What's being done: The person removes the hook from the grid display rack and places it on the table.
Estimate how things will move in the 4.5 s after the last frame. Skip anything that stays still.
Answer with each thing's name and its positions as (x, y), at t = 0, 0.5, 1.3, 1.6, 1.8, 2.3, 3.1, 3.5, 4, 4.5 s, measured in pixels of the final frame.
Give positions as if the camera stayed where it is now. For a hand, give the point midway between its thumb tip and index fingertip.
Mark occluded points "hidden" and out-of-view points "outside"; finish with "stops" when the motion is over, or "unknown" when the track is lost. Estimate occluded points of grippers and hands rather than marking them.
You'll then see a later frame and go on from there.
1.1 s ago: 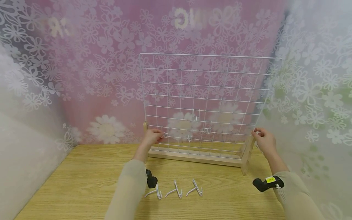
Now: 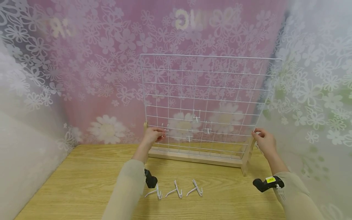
white metal hook: (166, 130) (165, 131) (165, 140) (166, 151) (168, 156) (178, 166) (194, 179) (203, 186) (211, 194) (215, 203)
left hand: (169, 132) (167, 134) (164, 144) (165, 153) (167, 158) (177, 168) (192, 181) (201, 188) (209, 197) (213, 205)

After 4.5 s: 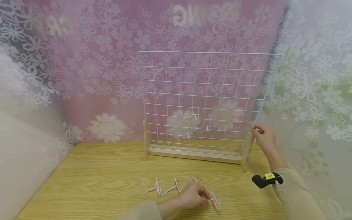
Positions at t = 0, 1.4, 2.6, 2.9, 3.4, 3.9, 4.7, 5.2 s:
left hand: (212, 201) (209, 205) (206, 191) (202, 179) (194, 163) (190, 149) (186, 135) (188, 134)

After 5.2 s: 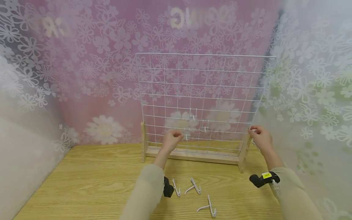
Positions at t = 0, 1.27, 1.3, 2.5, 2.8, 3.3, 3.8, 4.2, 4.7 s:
white metal hook: (186, 136) (187, 135) (187, 135) (193, 133) (193, 134) (189, 135) (185, 140) (181, 146) (179, 155)
left hand: (187, 135) (190, 136) (190, 136) (195, 135) (193, 135) (189, 138) (185, 143) (182, 149) (179, 157)

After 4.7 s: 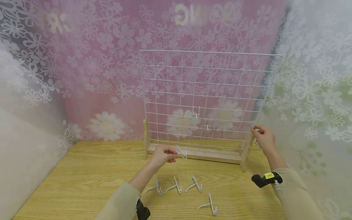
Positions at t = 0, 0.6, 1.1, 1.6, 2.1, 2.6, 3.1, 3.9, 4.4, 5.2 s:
white metal hook: (181, 153) (183, 165) (183, 181) (184, 195) (182, 203) (185, 204) stops
left hand: (181, 155) (183, 167) (182, 183) (183, 196) (181, 203) (183, 205) (185, 205) (182, 205) (182, 207) (186, 193)

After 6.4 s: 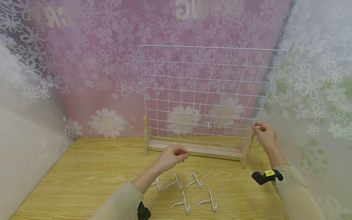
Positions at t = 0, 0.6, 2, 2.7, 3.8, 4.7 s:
left hand: (192, 155) (193, 139) (201, 130) (210, 124) (215, 123) (210, 125)

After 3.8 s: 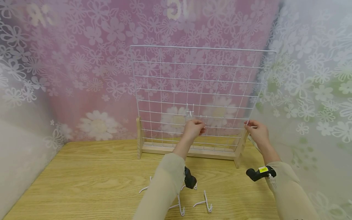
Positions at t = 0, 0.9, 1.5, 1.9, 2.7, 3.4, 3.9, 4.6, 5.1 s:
white metal hook: (203, 122) (199, 123) (193, 130) (187, 136) (179, 154) (171, 168) (162, 178) (152, 191) (150, 199)
left hand: (209, 124) (204, 126) (195, 134) (188, 140) (178, 157) (169, 171) (160, 182) (150, 194) (147, 200)

